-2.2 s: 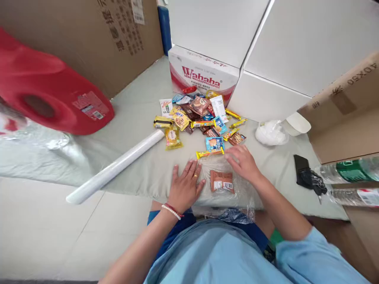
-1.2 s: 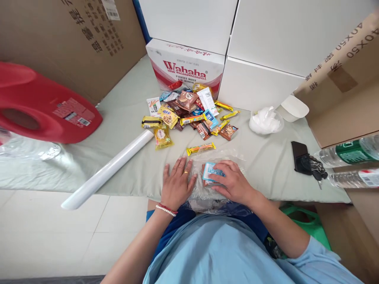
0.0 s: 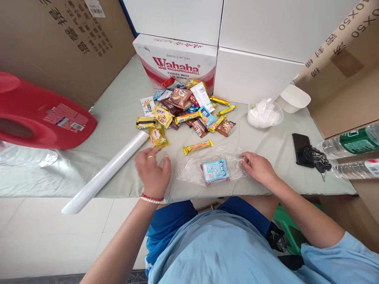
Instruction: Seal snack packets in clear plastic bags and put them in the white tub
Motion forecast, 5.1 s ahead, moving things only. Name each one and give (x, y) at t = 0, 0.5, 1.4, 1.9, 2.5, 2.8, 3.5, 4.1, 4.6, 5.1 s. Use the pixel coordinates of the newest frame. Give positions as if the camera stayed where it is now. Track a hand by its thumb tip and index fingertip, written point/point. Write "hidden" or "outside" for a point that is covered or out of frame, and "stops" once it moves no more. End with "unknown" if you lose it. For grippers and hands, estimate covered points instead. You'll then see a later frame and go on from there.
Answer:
light blue snack packet: (215, 170) (213, 169) (217, 168) (213, 168) (212, 168) (215, 164) (208, 164) (210, 164) (306, 114) (285, 99)
brown snack packet: (206, 177) (211, 178) (219, 180) hidden hidden hidden hidden hidden (307, 114) (285, 98)
clear plastic bag: (212, 168) (211, 165) (217, 169) (211, 170) (207, 172) (215, 165) (208, 165) (210, 165) (306, 114) (285, 98)
left hand: (166, 157)/(162, 150) (195, 169)/(194, 172) (210, 178)/(216, 169) (197, 177)/(205, 172) (194, 171)/(192, 172) (222, 173)/(224, 170) (217, 184)/(220, 181) (192, 179)/(194, 179) (188, 175)/(188, 172) (187, 174)/(189, 171)
right hand: (243, 160)/(240, 157) (220, 170)/(221, 174) (215, 153)/(214, 148) (219, 181)/(207, 177) (218, 180)/(204, 182) (225, 186)/(215, 190) (217, 164)/(215, 168) (205, 181)/(204, 168) (316, 113)/(313, 111) (288, 83)/(292, 80)

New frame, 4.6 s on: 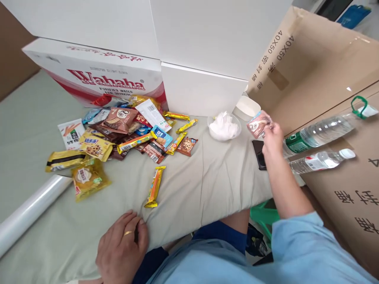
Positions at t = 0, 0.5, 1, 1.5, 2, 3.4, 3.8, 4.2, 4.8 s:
light blue snack packet: (259, 125) (242, 109) hidden hidden hidden hidden hidden hidden hidden
brown snack packet: (259, 125) (242, 110) stops
clear plastic bag: (259, 125) (242, 110) stops
clear plastic bag: hidden hidden hidden (188, 189) (172, 208) (171, 229) (167, 212) (171, 215) (169, 202)
left hand: (142, 220)/(142, 217) (140, 219)/(142, 215) (141, 220)/(142, 218) (160, 228)/(159, 214) (159, 221)/(164, 217) (162, 218)/(166, 219) (134, 209)/(141, 219) (158, 204)/(161, 214) (130, 209)/(134, 222)
right hand: (266, 123)/(264, 121) (241, 95)/(244, 92) (229, 121)/(227, 119) (193, 186)/(200, 183) (177, 211)/(181, 196) (181, 225)/(177, 205) (203, 206)/(203, 212) (177, 203)/(174, 193) (202, 193)/(198, 185)

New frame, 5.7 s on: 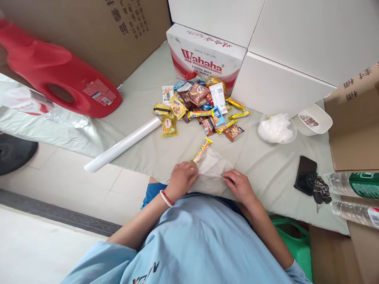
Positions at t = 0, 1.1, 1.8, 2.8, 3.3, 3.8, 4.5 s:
clear plastic bag: (212, 167) (223, 181) (223, 173) stops
long white snack packet: (218, 97) (218, 97) (218, 97) (242, 106) (190, 83) (196, 116) (205, 166)
white snack packet with biscuit picture: (168, 94) (168, 94) (168, 94) (168, 94) (168, 94) (183, 122) (210, 172)
left hand: (201, 174)/(200, 174) (200, 175)/(200, 182) (204, 178)/(206, 160) stops
right hand: (225, 178)/(221, 177) (255, 185)/(257, 186) (246, 164)/(248, 168) (239, 107)/(241, 108) (189, 85)/(192, 87) unknown

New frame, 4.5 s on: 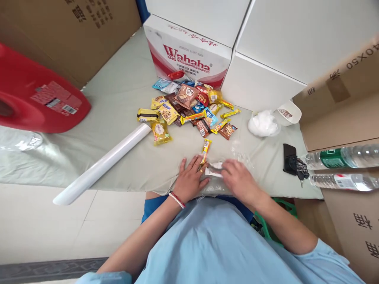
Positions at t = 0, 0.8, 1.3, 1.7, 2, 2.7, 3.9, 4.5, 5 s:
clear plastic bag: (228, 170) (226, 167) (230, 169) (226, 169) (226, 168) (225, 162) (225, 163) (225, 166) (228, 166)
long white snack packet: (214, 169) (222, 172) (228, 172) (224, 168) (229, 165) stops
white snack packet with biscuit picture: (214, 173) (218, 176) (224, 177) (220, 173) (234, 166) (234, 166) hidden hidden hidden
left hand: (209, 178)/(209, 163) (208, 178)/(203, 156) (208, 179)/(202, 156) (206, 180)/(201, 158) (191, 200)/(206, 191) (196, 160)/(193, 163) (212, 164)/(215, 161) (204, 160)/(194, 155) (212, 171)/(211, 172)
right hand: (225, 174)/(222, 174) (224, 180)/(220, 165) (230, 179)/(224, 165) (226, 176)/(222, 159) (247, 200)/(240, 185) (237, 184)/(234, 172) (226, 165)/(220, 166) (220, 176)/(213, 175) (224, 184)/(214, 181)

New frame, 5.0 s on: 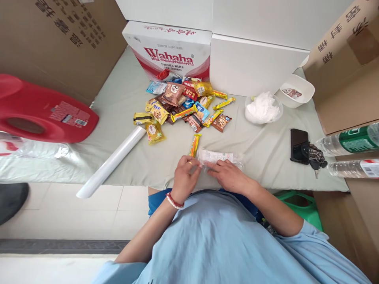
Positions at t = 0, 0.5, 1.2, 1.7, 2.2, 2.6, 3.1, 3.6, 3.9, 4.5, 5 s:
clear plastic bag: (219, 159) (227, 161) (205, 156) (210, 152) (213, 153) (224, 149) (306, 76) (301, 80) (298, 84) (289, 91) (289, 91)
long white snack packet: (214, 157) (215, 158) (204, 156) (208, 152) (213, 153) (224, 150) (306, 75) hidden hidden hidden hidden
white snack packet with biscuit picture: hidden (227, 159) hidden hidden (214, 155) (224, 151) (308, 75) (302, 80) (299, 83) (289, 91) (289, 91)
clear bowl of plastic bags: (264, 108) (264, 108) (264, 108) (264, 108) (264, 108) (264, 108) (264, 108) (264, 108) (264, 108) (264, 108) (256, 120)
left hand: (200, 165)/(200, 166) (214, 173)/(221, 165) (203, 177)/(215, 167) (196, 165)/(197, 156) (215, 160)/(213, 147) (229, 164)/(226, 149) (197, 169)/(201, 165) (196, 169)/(201, 165) (197, 171)/(202, 167) (197, 173)/(201, 170) (196, 173)/(201, 171)
right hand: (217, 177)/(207, 174) (250, 168)/(248, 169) (209, 160)/(209, 157) (208, 159)/(208, 154) (215, 150)/(214, 150) (224, 153)/(223, 147) (330, 55)/(318, 63) unknown

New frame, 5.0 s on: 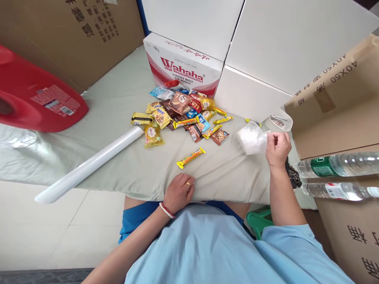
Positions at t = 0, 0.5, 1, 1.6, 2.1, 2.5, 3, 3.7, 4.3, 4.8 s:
clear plastic bag: (261, 140) (221, 162) (197, 178) (183, 190) (189, 184) (194, 172) (205, 168) (210, 171) (203, 172) (211, 172)
clear bowl of plastic bags: (251, 139) (248, 144) (248, 138) (248, 140) (247, 138) (250, 124) stops
small yellow snack bar: (249, 121) (249, 121) (249, 121) (251, 112) hidden hidden hidden hidden hidden hidden
left hand: (192, 183)/(197, 181) (202, 180)/(200, 174) (197, 179)/(195, 179) (181, 193)/(179, 195) (186, 187)/(185, 190) (192, 180)/(192, 182) (185, 174)/(187, 177) (199, 167)/(196, 172) (190, 165)/(186, 169) (187, 167)/(184, 172)
right hand: (266, 134)/(266, 138) (231, 162)/(229, 166) (251, 149)/(249, 148) (244, 116)/(247, 115) (247, 150)/(245, 147) (230, 148)/(227, 145) (215, 174)/(213, 175) (224, 167)/(224, 168) (216, 164)/(217, 164) (230, 161)/(230, 156)

